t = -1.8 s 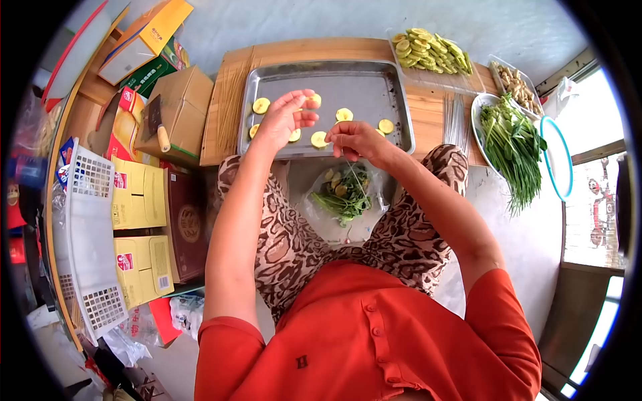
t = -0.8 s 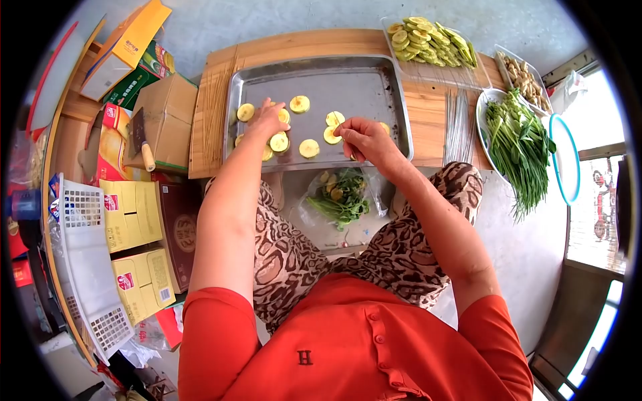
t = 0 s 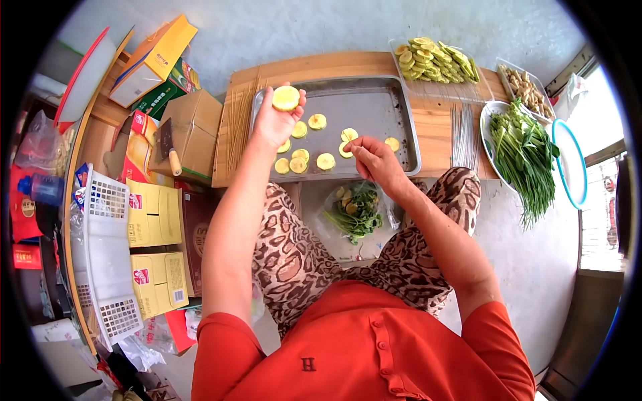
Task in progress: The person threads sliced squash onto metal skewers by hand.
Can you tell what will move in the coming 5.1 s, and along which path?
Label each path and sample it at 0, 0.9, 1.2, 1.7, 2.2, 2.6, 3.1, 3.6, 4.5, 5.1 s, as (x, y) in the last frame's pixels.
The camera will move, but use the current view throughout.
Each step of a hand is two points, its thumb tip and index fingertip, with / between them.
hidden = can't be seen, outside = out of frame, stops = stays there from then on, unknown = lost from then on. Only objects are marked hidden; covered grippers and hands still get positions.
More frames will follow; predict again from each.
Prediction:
thin metal skewer: (367, 172) (350, 177) (348, 177) (348, 176) (345, 173) (341, 171) (338, 162) (330, 158) (333, 144) (336, 147)
wide yellow squash slice: (286, 98) (291, 110) (291, 111) (292, 110) (297, 111) (298, 111) (306, 112) (296, 111) (314, 116) (313, 115)
left hand: (269, 88)/(288, 86) (279, 105)/(290, 96) (278, 106)/(290, 98) (282, 107)/(295, 99) (286, 107)/(301, 98) (287, 107)/(302, 99) (295, 107)/(313, 101) (284, 106)/(302, 96) (302, 110)/(323, 103) (301, 110)/(321, 102)
right hand: (354, 147)/(346, 154) (338, 160)/(330, 167) (336, 159)/(329, 166) (336, 161)/(329, 167) (337, 158)/(329, 164) (333, 155)/(325, 161) (331, 146)/(321, 151) (328, 149)/(317, 150) (332, 138)/(322, 140) (336, 147)/(328, 149)

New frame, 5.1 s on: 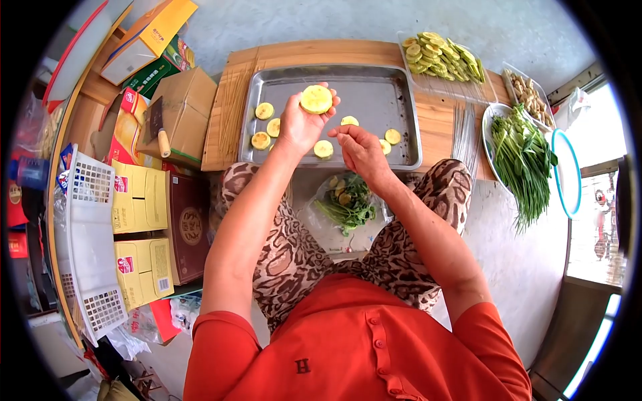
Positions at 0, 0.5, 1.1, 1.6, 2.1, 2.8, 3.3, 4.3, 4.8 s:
thin metal skewer: (339, 134) (355, 134) (359, 135) (359, 140) (349, 155) (344, 156) (343, 155) (338, 144) (333, 142)
wide yellow squash slice: (316, 99) (338, 103) (343, 108) (343, 114) (329, 127) (323, 129) (323, 128) (321, 117) (314, 116)
yellow squash slice: (275, 127) (278, 127) (280, 127) (287, 132) (283, 98) (287, 95) (290, 97) (303, 94) (297, 93)
left hand: (304, 93)/(326, 86) (286, 88)/(296, 87) (275, 128)/(277, 116) (287, 142)/(288, 126) (268, 91)/(294, 95) (272, 91)/(300, 92) (275, 92)/(303, 92) (290, 89)/(317, 88) (286, 91)/(308, 82)
right hand: (340, 134)/(330, 136) (355, 128)/(343, 130) (360, 131)/(349, 135) (360, 137)/(349, 141) (352, 149)/(341, 154) (345, 153)/(336, 158) (344, 152)/(335, 156) (341, 139)/(330, 144) (334, 141)/(325, 145)

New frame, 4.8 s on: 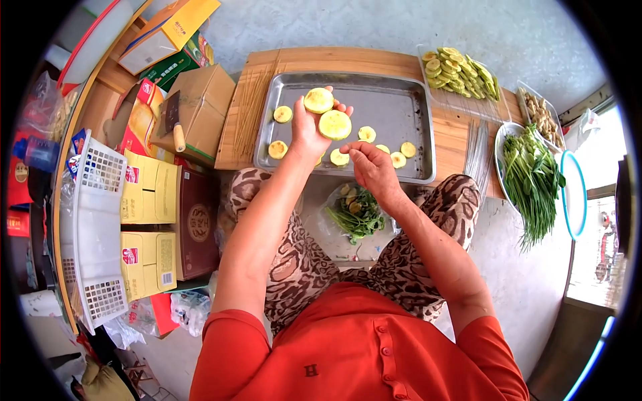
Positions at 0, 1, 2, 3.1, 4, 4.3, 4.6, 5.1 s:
thin metal skewer: (352, 151) (351, 151) (353, 149) (348, 150) (367, 141) (421, 117) (492, 86) (485, 88)
wide yellow squash slice: (335, 124) (333, 126) (336, 123) (326, 121) (322, 99) (390, 78) (471, 48) (460, 58)
yellow squash slice: (319, 100) (312, 98) (320, 100) (308, 100) (302, 83) (374, 63) (459, 32) (455, 49)
left hand: (309, 96)/(331, 90) (305, 96)/(322, 87) (301, 95)/(332, 89) (290, 97)/(318, 89) (272, 78)/(308, 77) (287, 91)/(305, 93) (303, 93)/(319, 94) (322, 89)/(336, 94)
right hand: (353, 151)/(344, 154) (353, 150)/(343, 153) (353, 147)/(344, 149) (351, 150)/(341, 153) (375, 150)/(368, 151) (430, 123)/(419, 130) (496, 88)/(486, 90) (489, 82)/(485, 81)

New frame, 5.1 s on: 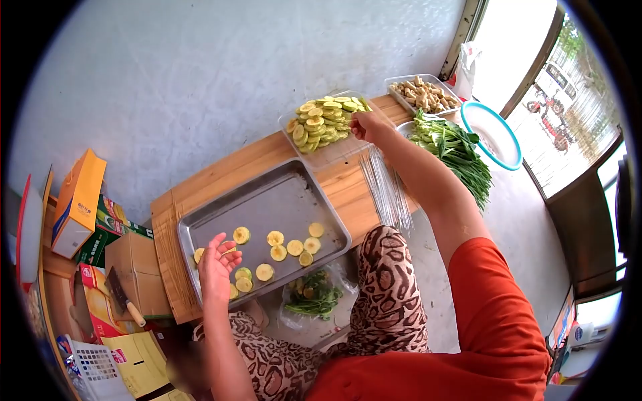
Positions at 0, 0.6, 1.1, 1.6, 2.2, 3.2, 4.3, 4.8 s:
thin metal skewer: hidden hidden hidden (398, 210) (310, 299) (294, 267) (299, 273) (272, 308)
green-rimmed squash slice: (228, 249) (228, 249) (228, 249) (228, 249) (228, 249) (228, 249) (194, 235) (197, 259)
left hand: (209, 242)/(224, 235) (224, 245)/(236, 240) (227, 245)/(237, 240) (229, 246)/(239, 241) (219, 253)/(240, 249) (211, 255)/(205, 240) (190, 239)/(193, 228) (184, 260)/(196, 251)
right hand: (352, 116)/(348, 118) (389, 199)/(393, 201) (389, 204)/(390, 202) (390, 205)/(392, 209) (300, 303)/(305, 305) (278, 250)/(275, 259) (283, 256)/(277, 258) (256, 297)/(248, 301)

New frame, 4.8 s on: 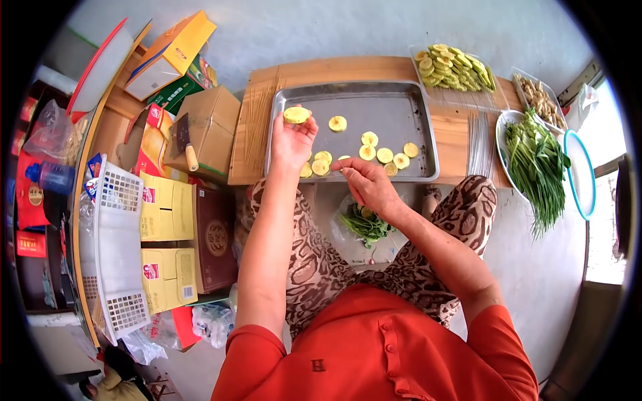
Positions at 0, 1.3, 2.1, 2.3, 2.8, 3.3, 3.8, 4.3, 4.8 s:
thin metal skewer: (355, 184) hidden (357, 184) (360, 181) (362, 174) (357, 171) (354, 167) (356, 160) (365, 158)
green-rimmed squash slice: (296, 115) (307, 116) (309, 115) (317, 117) (329, 119) (315, 114) (317, 114) (326, 117) (343, 123)
left hand: (281, 111)/(298, 108) (293, 111)/(314, 107) (297, 109)/(318, 106) (304, 111)/(326, 107) (315, 111)/(338, 111) (303, 109)/(325, 104) (303, 108)/(324, 103) (313, 109)/(336, 107) (330, 114)/(353, 113)

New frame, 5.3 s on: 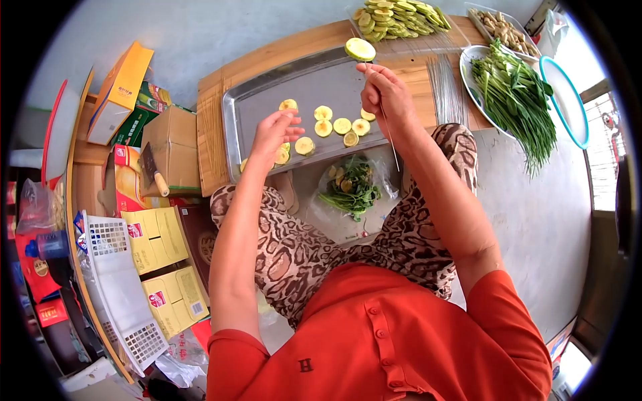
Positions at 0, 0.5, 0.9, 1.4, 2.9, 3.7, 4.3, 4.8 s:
thin metal skewer: (383, 114) (392, 115) (383, 117) (342, 135) (316, 157) stops
green-rimmed squash slice: (360, 49) (367, 50) (353, 56) (309, 87) (278, 123) (280, 121) stops
squash slice with a brown spot: (288, 105) (288, 105) (293, 108) (261, 84) (249, 104) (255, 101) stops
left hand: (290, 113)/(297, 112) (288, 112)/(283, 96) (294, 119)/(294, 100) (253, 79)/(264, 80) (233, 105)/(249, 99) (242, 103)/(249, 99) (246, 103)/(249, 96) (252, 103)/(252, 93)
right hand: (366, 71)/(357, 70) (378, 75)/(367, 73) (365, 80)/(355, 80) (333, 108)/(321, 111) (307, 142)/(296, 143) (307, 141)/(296, 142) stops

